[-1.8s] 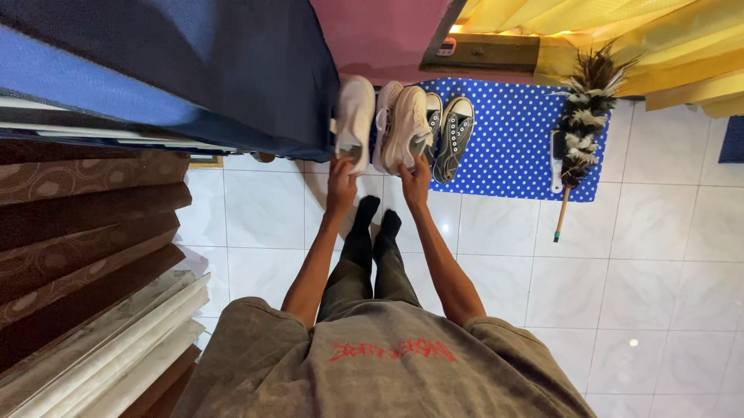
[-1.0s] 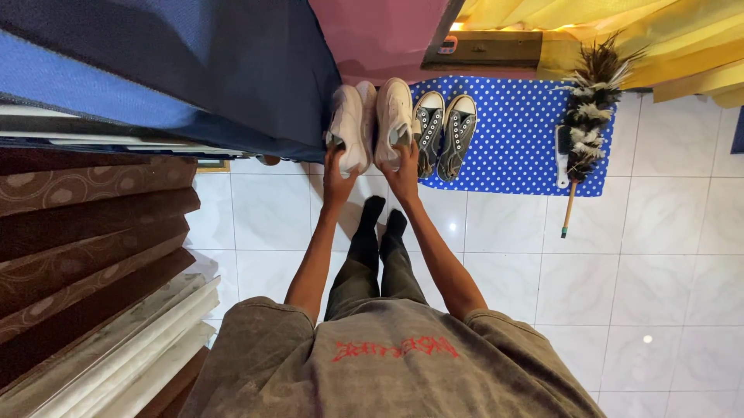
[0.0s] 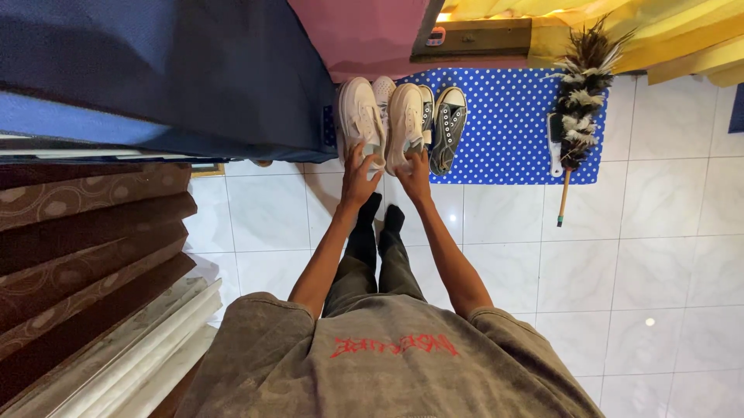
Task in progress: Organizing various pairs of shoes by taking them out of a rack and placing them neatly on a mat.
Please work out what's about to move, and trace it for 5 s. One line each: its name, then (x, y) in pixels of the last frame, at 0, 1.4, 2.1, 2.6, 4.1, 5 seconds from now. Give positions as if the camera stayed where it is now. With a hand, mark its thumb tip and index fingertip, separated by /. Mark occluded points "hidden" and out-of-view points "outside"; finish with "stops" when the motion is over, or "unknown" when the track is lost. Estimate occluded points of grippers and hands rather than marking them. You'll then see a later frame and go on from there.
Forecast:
white sneaker: (362, 123) (465, 152) (470, 156) (492, 147) stops
white sneaker: (405, 127) (497, 166) (505, 160) (522, 152) stops
left hand: (382, 172)/(378, 157) (461, 190)/(461, 182) (474, 201)/(473, 187) (443, 206)/(438, 193) (89, 197)/(77, 175) (108, 80)/(123, 58)
right hand: (394, 168)/(404, 155) (485, 195)/(490, 193) (493, 198)/(497, 196) (474, 189)/(490, 174) (120, 203)/(111, 185) (158, 112)/(205, 92)

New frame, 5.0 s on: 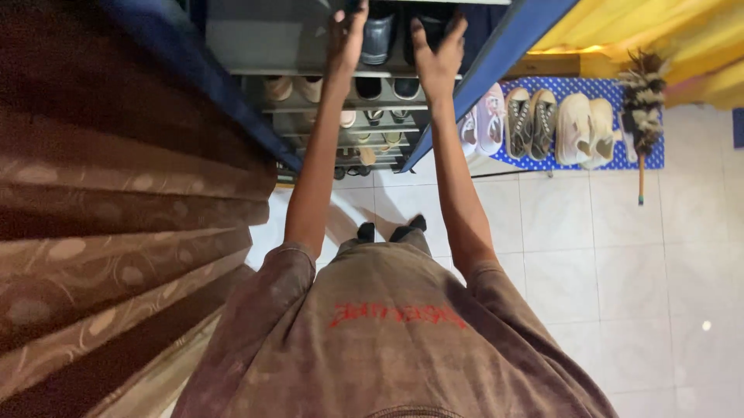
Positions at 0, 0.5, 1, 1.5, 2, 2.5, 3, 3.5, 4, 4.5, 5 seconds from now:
black leather loafer: (377, 33) (372, 11) (327, 65) (446, 176) (571, 220) (559, 159) (541, 156) (522, 158) (522, 157) (538, 120) (538, 120)
black leather loafer: (428, 29) (412, 15) (383, 62) (480, 169) (593, 227) (569, 167) (545, 166) (529, 165) (528, 159) (551, 102) (551, 102)
left hand: (360, 10)/(346, 9) outside (340, 124)/(309, 96) (443, 218)/(421, 189) (558, 249)/(539, 230) (552, 183)/(535, 171) (536, 180)/(516, 168) (518, 176)/(500, 166) (524, 182)/(502, 174) (479, 201)/(478, 205) (421, 233)/(423, 230)
right hand: (417, 21)/(461, 3) outside (424, 120)/(428, 80) (514, 237)/(523, 198) (621, 284)/(625, 256) (594, 204)/(596, 187) (567, 192)/(570, 178) (548, 189)/(549, 175) (531, 188)/(543, 171) (503, 196)/(496, 180) (459, 213)/(444, 203)

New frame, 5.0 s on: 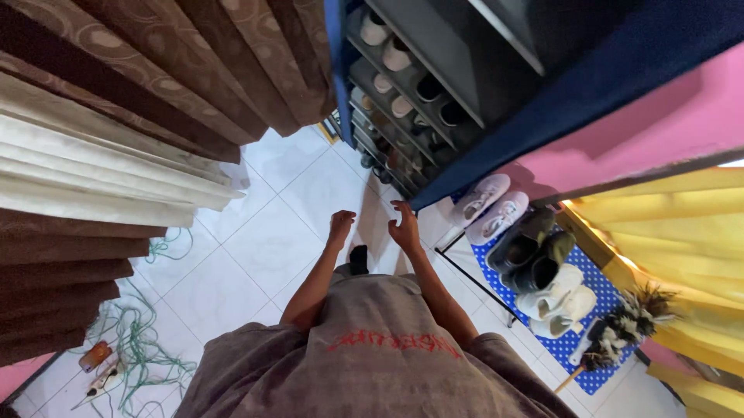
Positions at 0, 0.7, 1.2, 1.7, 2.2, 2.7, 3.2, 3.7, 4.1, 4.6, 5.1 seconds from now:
cream ballet flat with bow: (374, 28) (374, 28) (374, 28) (374, 28) outside outside (368, 91) (404, 205) (425, 236) (445, 256) (482, 253)
cream ballet flat with bow: (396, 53) (396, 53) (396, 53) (396, 53) outside outside (388, 107) (411, 236) (430, 269) (452, 286) (484, 275)
left hand: (355, 207)/(359, 208) (344, 163)/(350, 162) (358, 71)/(366, 67) outside outside (360, 39)/(370, 12) (356, 117)/(362, 101) (388, 208)/(389, 198) (404, 237)/(408, 227) (425, 257)/(428, 246) (466, 257)/(466, 246)
right hand: (394, 220)/(392, 200) (383, 130)/(384, 113) (397, 35)/(410, 28) (406, 19)/(423, 13) (413, 9)/(407, 20) (387, 38)/(398, 38) (375, 142)/(390, 139) (393, 254)/(401, 251) (407, 283)/(420, 283) (430, 305)/(445, 301) (474, 297)/(484, 292)

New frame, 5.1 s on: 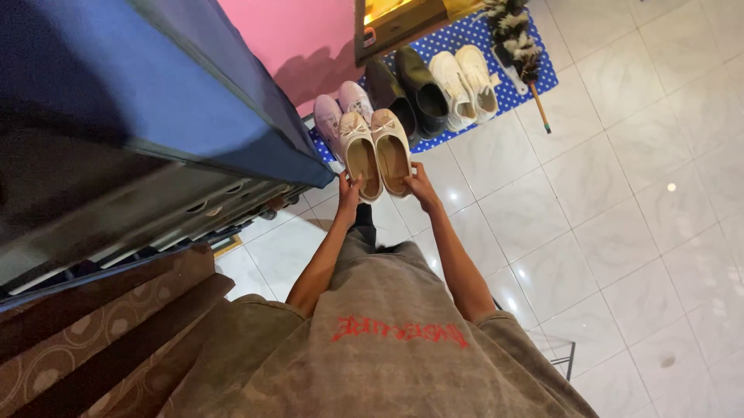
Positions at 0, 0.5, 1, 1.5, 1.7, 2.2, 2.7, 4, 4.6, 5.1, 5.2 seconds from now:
cream ballet flat with bow: (360, 156) (351, 146) (347, 146) (349, 145) (298, 82) stops
cream ballet flat with bow: (392, 152) (382, 138) (376, 136) (377, 130) (372, 120) (323, 88) stops
black strap sandal: (141, 156) (141, 156) (141, 156) (141, 156) (141, 156) (141, 156) (141, 156) (110, 156) (213, 214) (321, 161) (328, 158)
black strap sandal: (180, 138) (180, 138) (180, 138) (180, 138) (180, 138) (180, 138) (180, 138) (141, 142) (247, 198) (358, 153) (364, 150)
left hand: (361, 173)/(352, 165) (355, 155)/(347, 148) (355, 154)/(343, 150) (355, 153)/(333, 155) (345, 157)/(325, 159) (286, 204)/(275, 208) (179, 210)/(166, 204) (121, 147)/(116, 134) (247, 224)/(246, 212) (335, 171)/(342, 168) (342, 166)/(350, 165)
right hand: (405, 178)/(406, 161) (397, 155)/(397, 144) (388, 144)/(394, 136) (385, 153)/(395, 133) (374, 157)/(380, 134) (320, 174)/(313, 160) (217, 184)/(205, 168) (144, 142)/(153, 133) (269, 222)/(266, 210) (365, 170)/(361, 170) (372, 165)/(369, 165)

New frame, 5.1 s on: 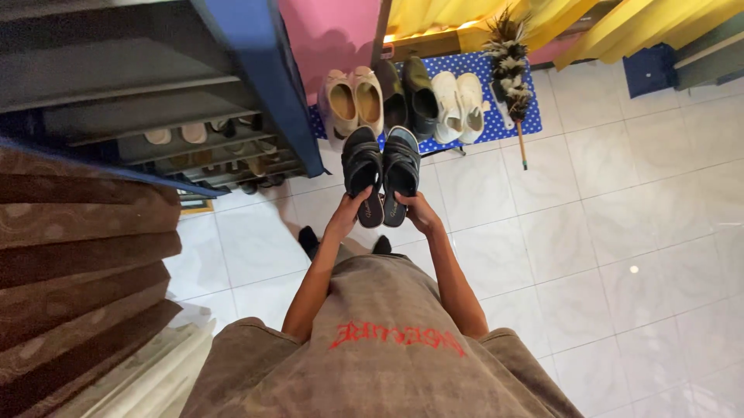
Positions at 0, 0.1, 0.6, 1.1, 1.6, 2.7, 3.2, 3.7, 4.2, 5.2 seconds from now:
black strap sandal: (364, 174) (370, 174) (361, 106) (350, 104) (347, 128) (350, 105) (331, 50) stops
black strap sandal: (400, 174) (404, 175) (394, 106) (381, 106) (378, 127) (379, 100) (359, 47) stops
left hand: (368, 188)/(371, 187) (375, 185)/(379, 186) (368, 112)/(369, 114) (356, 104)/(346, 115) (358, 134)/(343, 139) (355, 119)/(332, 115) (333, 122)/(316, 118) (343, 130)/(348, 147) (311, 159)/(311, 156) (205, 231)/(207, 225)
right hand: (395, 193)/(390, 192) (401, 190)/(397, 190) (395, 121)/(392, 121) (383, 115)/(385, 118) (381, 134)/(390, 138) (382, 108)/(392, 95) (375, 115)/(376, 100) (380, 122)/(381, 108) (349, 138)/(347, 125) (240, 191)/(232, 181)

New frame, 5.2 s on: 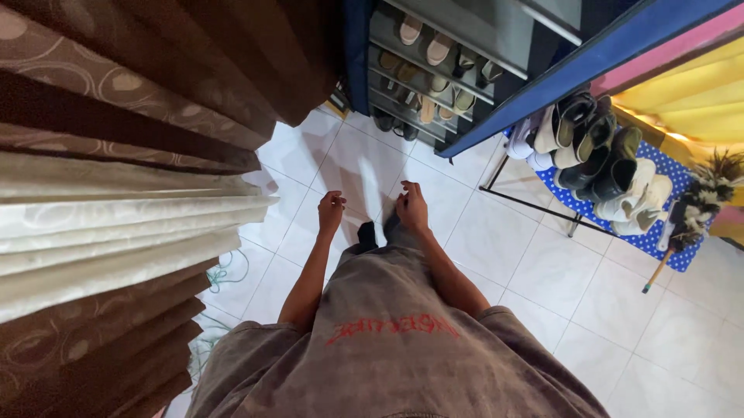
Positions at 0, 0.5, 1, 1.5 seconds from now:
left hand: (338, 194)/(343, 190) (322, 142)/(328, 141) (357, 100)/(359, 94) (392, 26)/(378, 12)
right hand: (400, 194)/(401, 181) (394, 149)/(399, 139) (395, 93)/(413, 81) (404, 35)/(432, 38)

